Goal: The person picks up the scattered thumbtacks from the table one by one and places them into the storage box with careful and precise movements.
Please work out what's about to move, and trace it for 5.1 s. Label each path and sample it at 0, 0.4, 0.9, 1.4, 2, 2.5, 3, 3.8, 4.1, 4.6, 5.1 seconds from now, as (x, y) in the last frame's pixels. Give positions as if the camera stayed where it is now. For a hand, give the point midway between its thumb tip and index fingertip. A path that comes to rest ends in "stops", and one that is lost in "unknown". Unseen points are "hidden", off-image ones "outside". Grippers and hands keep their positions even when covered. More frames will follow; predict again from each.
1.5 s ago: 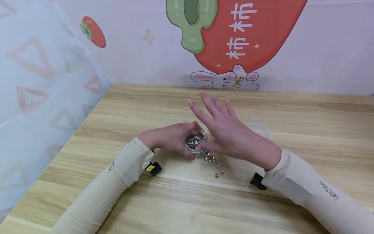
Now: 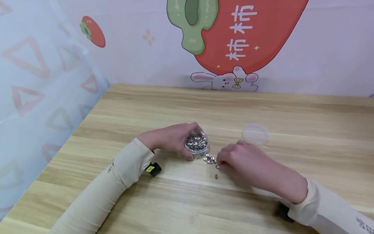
right hand: (218, 167) (196, 140) (191, 133) (191, 139) (206, 168) (214, 182) (215, 180) (190, 135) unknown

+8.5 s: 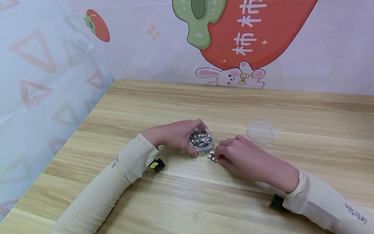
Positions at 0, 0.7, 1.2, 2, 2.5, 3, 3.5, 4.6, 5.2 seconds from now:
right hand: (216, 162) (194, 131) unknown

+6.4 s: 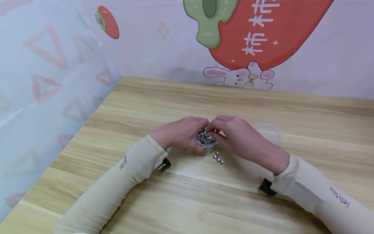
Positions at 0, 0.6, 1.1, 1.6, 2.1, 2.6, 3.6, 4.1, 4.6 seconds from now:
right hand: (206, 135) (202, 130) (212, 137) (221, 161) (221, 159) (206, 133) (203, 130) (215, 139) (217, 162)

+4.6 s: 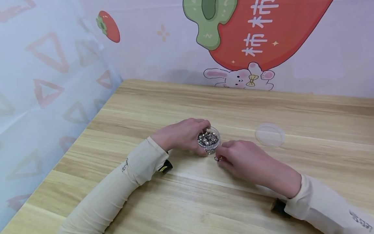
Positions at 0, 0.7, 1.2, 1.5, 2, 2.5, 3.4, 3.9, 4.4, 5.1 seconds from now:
right hand: (218, 163) (209, 138) (205, 127) (209, 132) (210, 152) (212, 160) (205, 133) (211, 141) (217, 159) (216, 162)

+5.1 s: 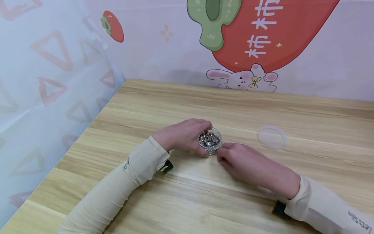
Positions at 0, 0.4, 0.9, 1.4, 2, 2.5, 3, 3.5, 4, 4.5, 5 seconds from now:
clear round thumbtack box: (210, 141) (210, 141) (210, 141) (210, 141) (210, 141) (210, 141) (210, 141) (210, 141) (210, 141) (212, 141) (231, 145)
left hand: (207, 145) (207, 145) (207, 143) (205, 143) (205, 143) (205, 143) (205, 144) (206, 143) (208, 145) (207, 144) (228, 147)
right hand: (219, 163) (213, 143) (207, 134) (216, 144) (216, 157) (218, 154) (207, 131) (212, 132) (266, 134) (264, 140) (255, 138)

